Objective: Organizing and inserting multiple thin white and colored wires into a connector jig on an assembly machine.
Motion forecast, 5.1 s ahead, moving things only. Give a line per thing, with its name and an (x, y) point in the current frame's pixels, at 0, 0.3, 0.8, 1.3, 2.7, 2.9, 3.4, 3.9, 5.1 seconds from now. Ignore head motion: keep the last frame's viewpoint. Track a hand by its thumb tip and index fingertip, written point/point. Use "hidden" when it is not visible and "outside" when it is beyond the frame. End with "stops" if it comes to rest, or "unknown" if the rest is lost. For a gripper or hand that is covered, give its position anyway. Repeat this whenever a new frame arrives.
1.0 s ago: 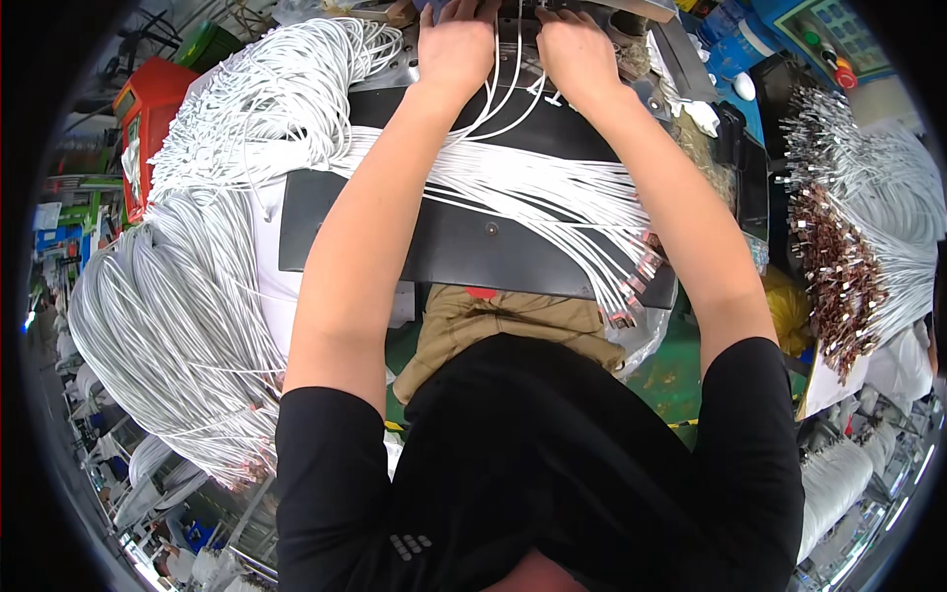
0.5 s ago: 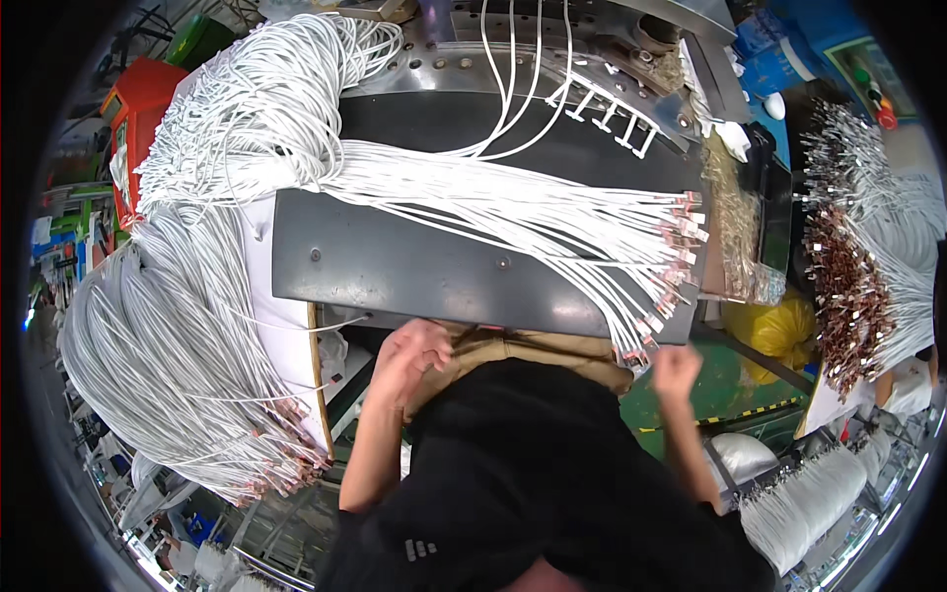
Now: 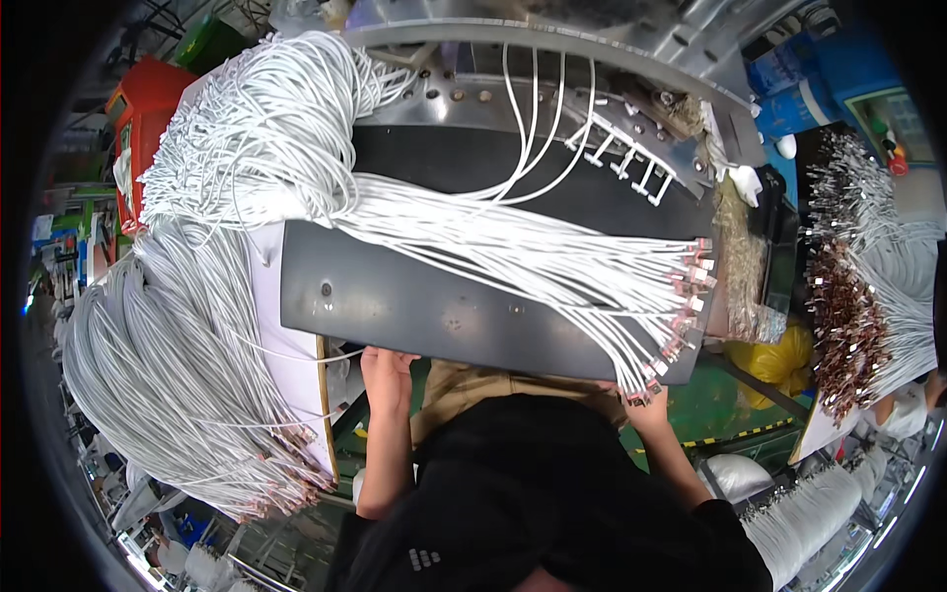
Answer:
white plastic molding runner: (621, 160) (621, 160) (621, 160) (731, 353) hidden hidden hidden hidden hidden
metal connector jig bar: (641, 142) (641, 142) (641, 142) (641, 142) (641, 142) (641, 142) (641, 142) (627, 148) (615, 161)
small bunch of four white cables: hidden hidden hidden hidden (580, 209) (528, 275) (546, 233) (554, 222) (552, 240)
large bundle of white cables with copper connectors: (533, 255) (533, 255) (533, 255) (533, 255) (533, 255) (533, 255) (556, 265) (543, 261) (543, 261)
left hand: (387, 329)/(397, 331) (384, 332)/(394, 332) (496, 372)/(506, 384) (413, 211)/(422, 186) (552, 219)/(519, 230) (597, 301)/(596, 320) (588, 154)/(604, 162) (607, 197)/(602, 208) (605, 209)/(593, 220)
right hand: (611, 385)/(618, 361) (610, 374)/(610, 356) (559, 468)/(531, 449) (750, 345)/(735, 336) (642, 238)/(635, 201) (596, 256)/(588, 230) (609, 228)/(612, 212) (636, 168)/(622, 150) (629, 186)/(615, 164)

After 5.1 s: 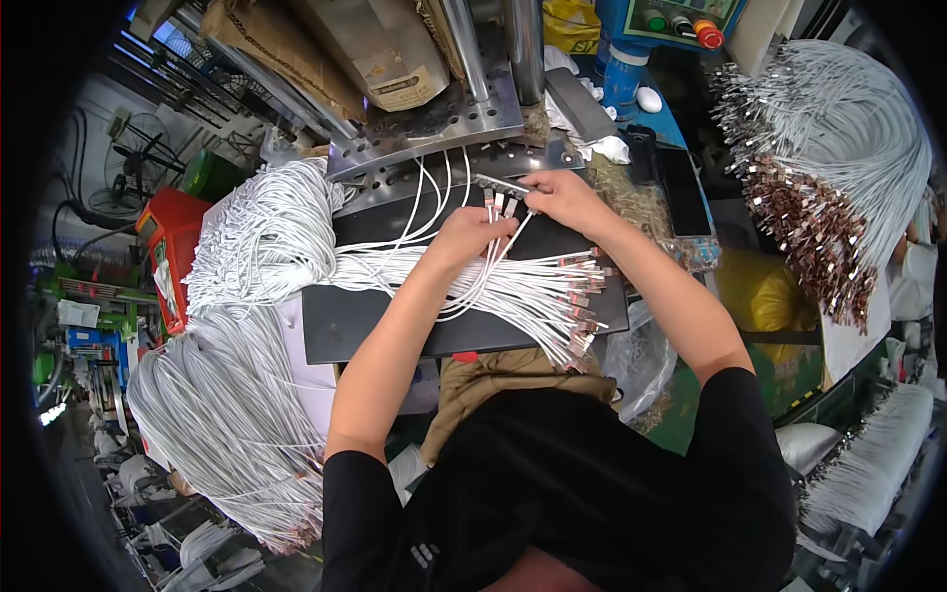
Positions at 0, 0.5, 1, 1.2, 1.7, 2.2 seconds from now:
metal connector jig bar: (507, 185) (519, 178) (520, 181) (522, 185) (522, 192) (511, 205)
left hand: (513, 221)/(512, 234) (502, 217)/(501, 229) (486, 204)/(490, 219) (492, 211)/(497, 230) (492, 210)/(499, 232) (456, 168)/(418, 155)
right hand: (527, 198)/(519, 189) (528, 198)/(527, 187) (529, 204)/(529, 191) (528, 205)/(527, 195) (530, 214)/(526, 200) (507, 142)/(508, 129)

